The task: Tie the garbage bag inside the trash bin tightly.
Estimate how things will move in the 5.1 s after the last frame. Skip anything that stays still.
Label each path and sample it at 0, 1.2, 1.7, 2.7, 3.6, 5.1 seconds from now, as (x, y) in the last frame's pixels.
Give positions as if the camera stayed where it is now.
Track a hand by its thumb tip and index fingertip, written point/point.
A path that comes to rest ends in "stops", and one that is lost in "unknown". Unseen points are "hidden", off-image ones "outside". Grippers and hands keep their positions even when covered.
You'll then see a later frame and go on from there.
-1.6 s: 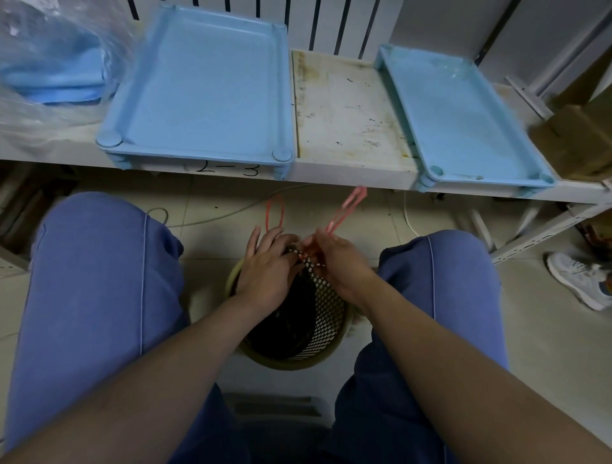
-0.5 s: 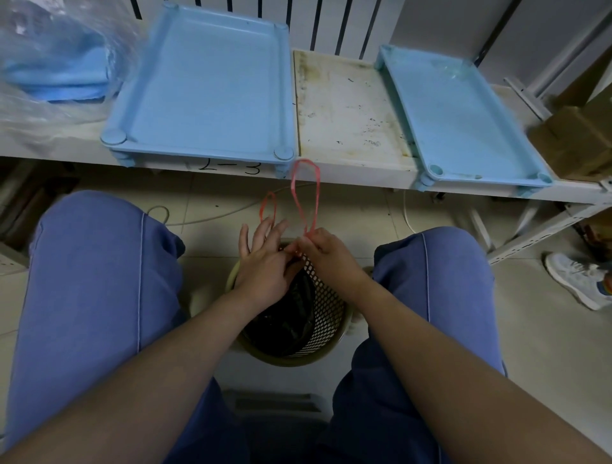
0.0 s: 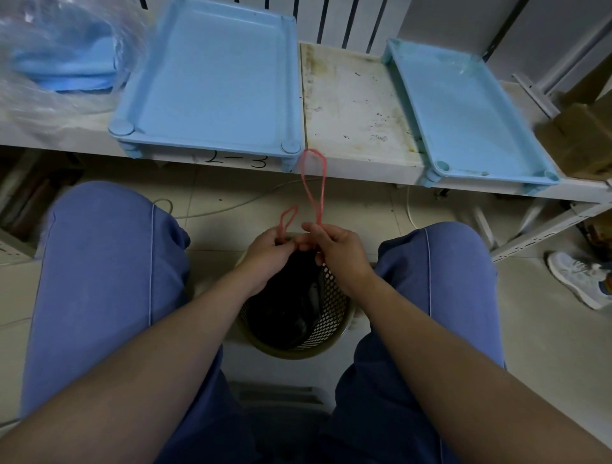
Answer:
left hand: (301, 235)/(296, 230) (300, 228)/(293, 230) (315, 266)/(314, 227) (313, 231)/(320, 239) (263, 201)/(266, 226) (281, 230)/(283, 233)
right hand: (313, 226)/(302, 225) (345, 220)/(320, 232) (319, 220)/(309, 245) (336, 207)/(314, 221) (351, 214)/(325, 226) (313, 251)/(310, 255)

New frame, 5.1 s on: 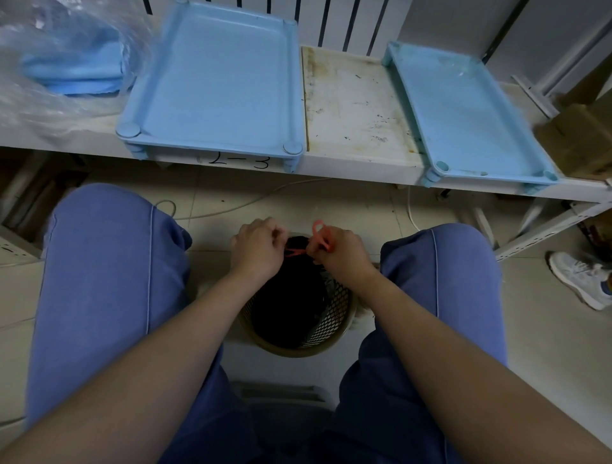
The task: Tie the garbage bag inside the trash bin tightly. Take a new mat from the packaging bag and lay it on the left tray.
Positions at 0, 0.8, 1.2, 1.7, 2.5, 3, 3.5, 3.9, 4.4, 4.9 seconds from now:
black garbage bag with red drawstring: (289, 298) (292, 304) (288, 306) (285, 299) (285, 285) stops
blue and white absorbent mat: (75, 60) (75, 60) (75, 60) (75, 60) (75, 60) (75, 60) (75, 60) (78, 45) outside (224, 16)
left hand: (283, 229)/(285, 233) (308, 245)/(317, 247) (293, 234)/(294, 233) (280, 232)/(283, 207) (290, 223)/(295, 215) (141, 72)/(135, 42) (53, 61)/(66, 46) (91, 70)/(69, 29) (38, 17)/outside (182, 3)/outside
right hand: (315, 250)/(312, 254) (308, 246)/(313, 244) (306, 243)/(307, 246) (341, 239)/(361, 236) (314, 243)/(312, 246) (226, 90)/(217, 100) (96, 54)/(82, 54) (102, 37)/(98, 37) outside (276, 47)/(263, 36)

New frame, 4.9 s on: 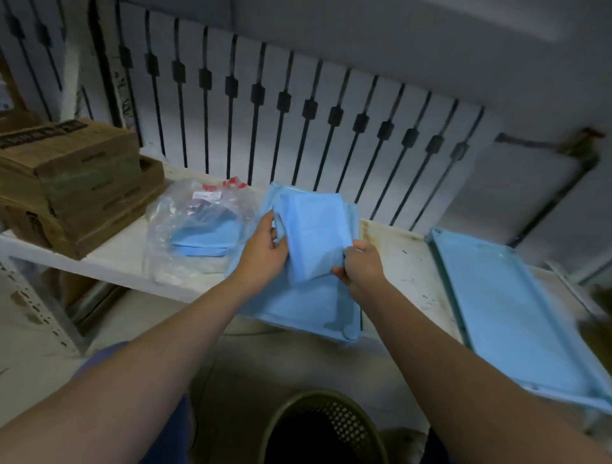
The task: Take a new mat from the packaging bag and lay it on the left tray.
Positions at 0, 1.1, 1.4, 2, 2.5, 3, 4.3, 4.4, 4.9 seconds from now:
blue and white absorbent mat: (314, 234) (398, 272) (400, 274) (391, 260) (403, 292) (422, 287) (376, 270) (372, 266) (367, 183)
light blue plastic tray: (306, 292) (341, 262) (355, 265) stops
light blue plastic tray: (512, 311) (469, 303) (457, 297) (465, 298) stops
left hand: (290, 233)/(282, 211) (385, 241)/(394, 256) (390, 243)/(405, 260) (387, 242)/(385, 246) (396, 277)/(358, 245) (371, 261)/(364, 263) (335, 259)/(331, 258) (325, 259)/(323, 261) (290, 194)/(313, 181)
right hand: (346, 253)/(338, 246) (429, 272)/(421, 283) (424, 273)/(418, 274) (411, 269)/(410, 264) (437, 292)/(432, 292) (464, 302)/(463, 301) (403, 251)/(404, 245) (397, 241)/(401, 236) (419, 166)/(423, 163)

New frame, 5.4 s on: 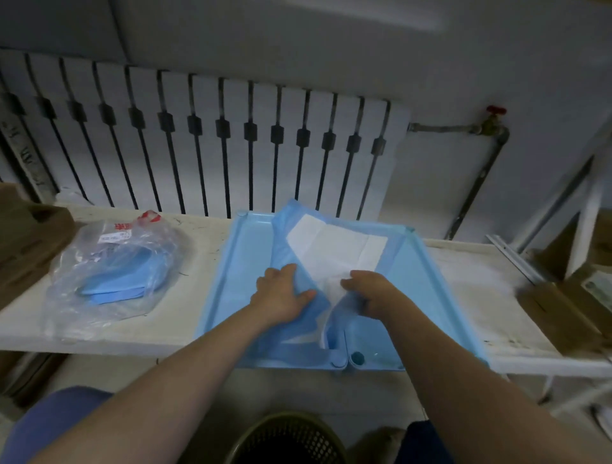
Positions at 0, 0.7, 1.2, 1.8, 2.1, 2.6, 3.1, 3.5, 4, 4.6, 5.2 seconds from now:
blue and white absorbent mat: (325, 268) (369, 291) (370, 297) (316, 283) (302, 284) (295, 288) (309, 290) (310, 288) (308, 291) (303, 299) (296, 301)
left hand: (316, 288)/(294, 264) (301, 302)/(292, 294) (316, 293)/(293, 293) (228, 245)/(242, 215) (200, 278)/(192, 248) (274, 293)/(255, 264) (284, 305)/(271, 299) (291, 299)/(284, 311) (298, 287)/(300, 310) (302, 314)/(294, 299) (281, 285)/(292, 282)
right hand: (341, 285)/(344, 274) (421, 284)/(422, 273) (420, 295)/(420, 281) (323, 303)/(330, 275) (307, 314)/(319, 280) (290, 371)/(305, 304) (300, 364)/(300, 348) (320, 320)/(323, 323) (299, 324)/(295, 324) (335, 286)/(327, 282) (315, 266)/(313, 276)

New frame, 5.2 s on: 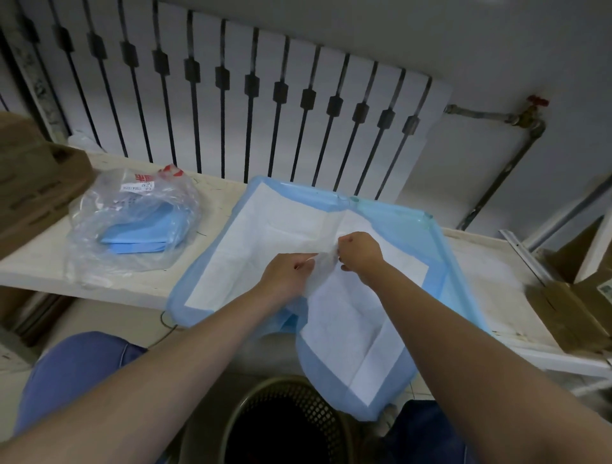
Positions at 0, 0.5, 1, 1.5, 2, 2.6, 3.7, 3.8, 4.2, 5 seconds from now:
blue and white absorbent mat: (320, 273) (314, 282) (338, 248) (367, 213) (368, 246) (367, 257) (360, 256) (364, 257) (362, 255) (384, 259)
left hand: (310, 255)/(319, 254) (313, 269)/(330, 264) (307, 188)/(317, 187) (326, 220)/(327, 199) (324, 263)/(336, 261) (350, 281)/(363, 289) (295, 233)/(297, 243) (283, 229)/(283, 238) (365, 282)/(364, 263) (365, 243)/(361, 245)
right hand: (342, 241)/(338, 251) (338, 257)/(341, 261) (387, 189)/(381, 185) (414, 226)/(407, 227) (413, 262)/(406, 265) (425, 273)/(429, 299) (351, 266)/(355, 273) (368, 275)/(371, 280) (391, 286)/(379, 280) (460, 262)/(440, 276)

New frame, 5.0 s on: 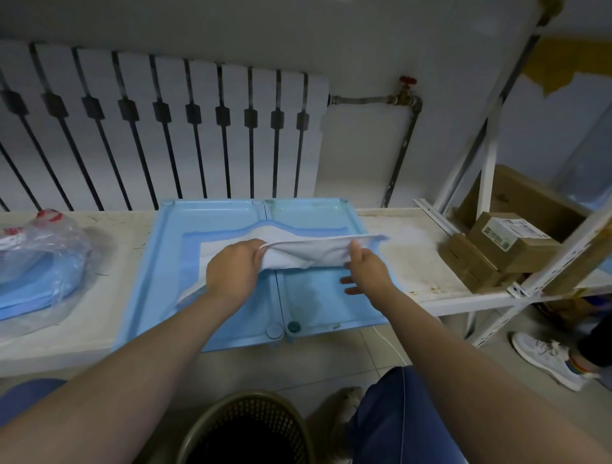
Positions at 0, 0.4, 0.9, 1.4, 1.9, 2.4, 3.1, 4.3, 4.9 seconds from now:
blue and white absorbent mat: (287, 253) (279, 267) (300, 295) (275, 283) (206, 278) (215, 274) (207, 268) (210, 266) (214, 275)
left hand: (261, 242)/(263, 245) (322, 258)/(325, 271) (274, 266)/(243, 254) (251, 244)/(248, 211) (174, 264)/(157, 238) (178, 272)/(174, 247) (201, 309)/(194, 272) (210, 278)/(196, 257) (202, 253)/(188, 236)
right hand: (353, 238)/(345, 255) (346, 237)/(334, 236) (345, 275)/(365, 259) (309, 238)/(322, 214) (245, 252)/(251, 216) (266, 255)/(266, 246) (209, 301)/(234, 263) (220, 284)/(237, 256) (217, 253)/(243, 236)

